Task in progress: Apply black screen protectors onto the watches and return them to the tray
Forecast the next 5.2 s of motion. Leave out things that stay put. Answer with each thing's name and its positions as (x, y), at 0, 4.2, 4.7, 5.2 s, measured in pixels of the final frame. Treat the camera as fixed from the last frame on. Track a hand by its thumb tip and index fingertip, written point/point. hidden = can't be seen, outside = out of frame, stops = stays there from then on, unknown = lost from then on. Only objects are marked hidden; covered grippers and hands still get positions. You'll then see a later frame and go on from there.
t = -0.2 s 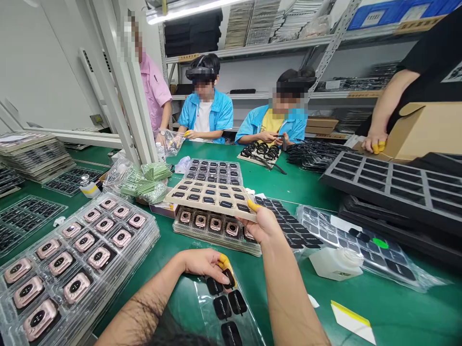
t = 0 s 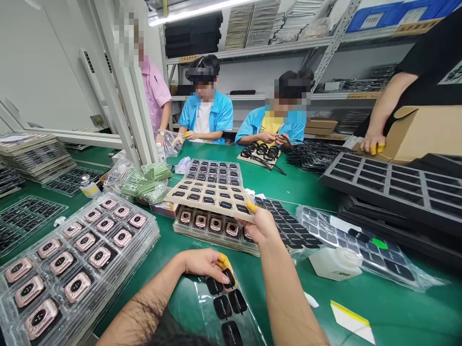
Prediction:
beige tray of watches: (213, 199) (213, 179) stops
right hand: (245, 202)/(243, 197) (188, 250)/(186, 232) unknown

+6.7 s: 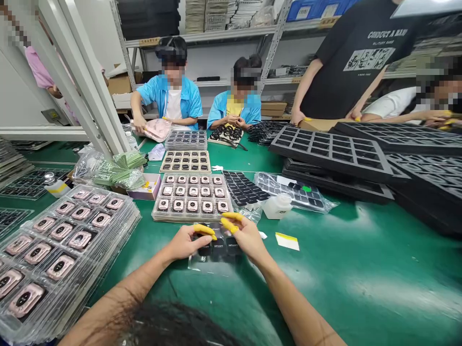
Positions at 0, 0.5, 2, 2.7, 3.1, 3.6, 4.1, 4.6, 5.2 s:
white wiping cloth: (262, 235) (262, 235) (262, 235) (201, 230) (208, 232) (233, 221) (210, 237) (233, 221) (232, 220)
pink smartwatch body: (223, 206) (223, 208) (210, 237) (203, 243) (211, 244) stops
left hand: (214, 240)/(214, 236) (215, 237)/(215, 229) (217, 247)/(212, 228) (216, 248)/(211, 232) stops
right hand: (221, 217)/(222, 214) (221, 209)/(223, 205) (246, 244)/(246, 239) (214, 234)/(207, 234) (214, 235)/(209, 235) (232, 218)/(236, 224) (216, 238)/(208, 240) (236, 222)/(230, 220) (225, 230)/(224, 227)

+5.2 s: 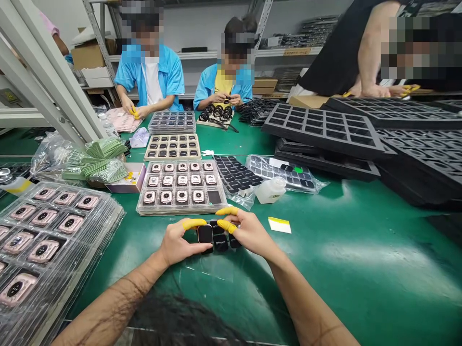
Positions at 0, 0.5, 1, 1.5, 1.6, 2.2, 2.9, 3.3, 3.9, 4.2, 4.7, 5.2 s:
clear sheet of black screen protectors: (220, 235) (220, 237) (217, 251) (217, 251) (217, 252) (211, 261) (206, 257) (209, 256) stops
pink smartwatch body: (205, 234) (200, 223) (207, 232) (207, 233) (206, 233) (208, 236) (213, 197) stops
pink smartwatch body: (199, 196) (199, 196) (199, 196) (199, 196) (199, 196) (199, 196) (199, 196) (199, 196) (199, 196) (199, 196) (199, 198) (203, 230)
black screen protector: hidden (246, 213) (207, 231) (207, 232) (206, 232) (208, 236) (213, 197) stops
left hand: (210, 245)/(205, 226) (207, 235)/(200, 216) (209, 244)/(206, 221) (210, 244)/(206, 221) (210, 244)/(206, 221) (213, 251)/(206, 224) (206, 239)/(212, 227) (208, 240)/(210, 225) (208, 240)/(210, 225) (208, 239)/(210, 225) (208, 237)/(207, 222) (212, 242)/(205, 223)
right hand: (218, 222)/(216, 218) (237, 215)/(238, 216) (207, 227)/(214, 225) (205, 229)/(212, 226) (205, 228)/(212, 226) (202, 228)/(205, 217) (217, 190)/(214, 188) (220, 199)/(219, 199) (222, 193)/(225, 199) (205, 195)/(207, 192) (195, 204)/(198, 200) (199, 226)/(201, 221)

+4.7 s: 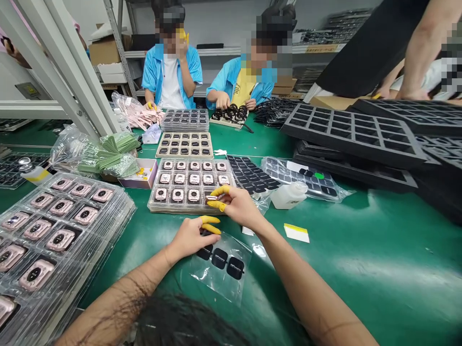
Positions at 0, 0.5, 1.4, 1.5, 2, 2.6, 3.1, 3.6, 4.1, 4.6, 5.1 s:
clear sheet of black screen protectors: (219, 259) (221, 257) (217, 259) (216, 262) (216, 258) (217, 256) (217, 253) (217, 255) (230, 236) (233, 239) (231, 230)
white wiping cloth: (248, 231) (248, 231) (248, 231) (248, 231) (211, 220) (218, 224) (224, 215) (235, 216) (249, 217) stops
pink smartwatch body: (212, 198) (216, 231) (213, 228) (215, 231) (213, 231) (214, 229) (214, 227) (212, 230) (219, 238) (223, 244) (223, 248)
left hand: (220, 238)/(219, 223) (224, 245)/(217, 224) (221, 242)/(216, 220) (223, 246)/(217, 222) (220, 242)/(216, 223) (219, 241)/(217, 222) (219, 239)/(216, 221) (218, 239)/(214, 221) (224, 249)/(222, 230) (224, 252)/(227, 235) (228, 266)/(229, 240)
right hand: (209, 204)/(211, 200) (212, 227)/(213, 222) (263, 236)/(265, 232) (267, 229)/(264, 222) (218, 224)/(212, 226) (217, 226)/(214, 228) (220, 221)/(219, 224) unknown

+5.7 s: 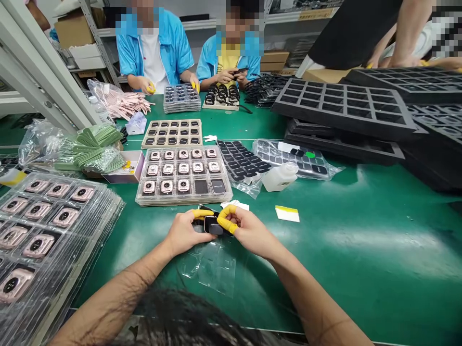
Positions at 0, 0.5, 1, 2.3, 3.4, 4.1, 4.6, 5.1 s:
clear sheet of black screen protectors: (213, 214) (212, 213) (211, 213) (211, 213) (218, 235) (218, 226) (220, 226) (216, 229)
pink smartwatch body: (212, 225) (212, 226) (212, 226) (213, 226) (211, 225) (198, 187) stops
pink smartwatch body: (183, 185) (183, 185) (183, 185) (183, 185) (183, 185) (183, 185) (187, 191) (207, 220)
black screen protector: (216, 228) (214, 227) (214, 227) (214, 227) (211, 225) (198, 187) stops
left hand: (215, 237)/(214, 215) (216, 238)/(214, 216) (216, 238)/(214, 216) (216, 238)/(214, 216) (215, 236)/(213, 215) (208, 224)/(215, 212) (215, 227)/(209, 214) (215, 233)/(210, 211)
right hand: (218, 223)/(220, 223) (217, 223)/(217, 223) (218, 221)/(217, 223) (217, 223)/(217, 223) (211, 219)/(210, 214) (198, 178)/(197, 176) (181, 197)/(187, 193) (203, 214)/(206, 215)

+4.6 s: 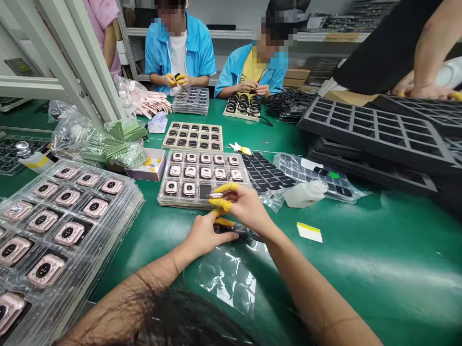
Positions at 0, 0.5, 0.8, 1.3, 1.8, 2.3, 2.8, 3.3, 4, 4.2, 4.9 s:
clear sheet of black screen protectors: (243, 235) (238, 239) (247, 246) (247, 247) (249, 246) (243, 230) (244, 220) (242, 220) (243, 238) stops
white wiping cloth: (258, 219) (258, 219) (258, 219) (252, 223) (236, 228) (259, 212) stops
pink smartwatch body: (216, 196) (231, 228) (232, 229) (232, 229) (231, 229) (226, 219) (228, 223) (227, 221) (233, 232) stops
black screen protector: (256, 247) (257, 251) (258, 254) (259, 255) (258, 253) (253, 232) (258, 221) (256, 220) (235, 232) stops
left hand: (237, 237)/(230, 222) (238, 242)/(231, 218) (240, 244)/(233, 221) (238, 244)/(232, 220) (239, 242)/(233, 220) (234, 229)/(224, 210) (233, 232)/(228, 212) (234, 230)/(225, 210) (235, 244)/(234, 222) stops
right hand: (210, 201)/(214, 197) (229, 222)/(230, 223) (281, 230)/(281, 228) (249, 224)/(252, 227) (239, 223)/(236, 225) (255, 223)/(255, 206) (261, 210)/(255, 206) (257, 214)/(255, 213) (235, 227)/(237, 226) (236, 226)/(238, 225) (238, 224)/(238, 224)

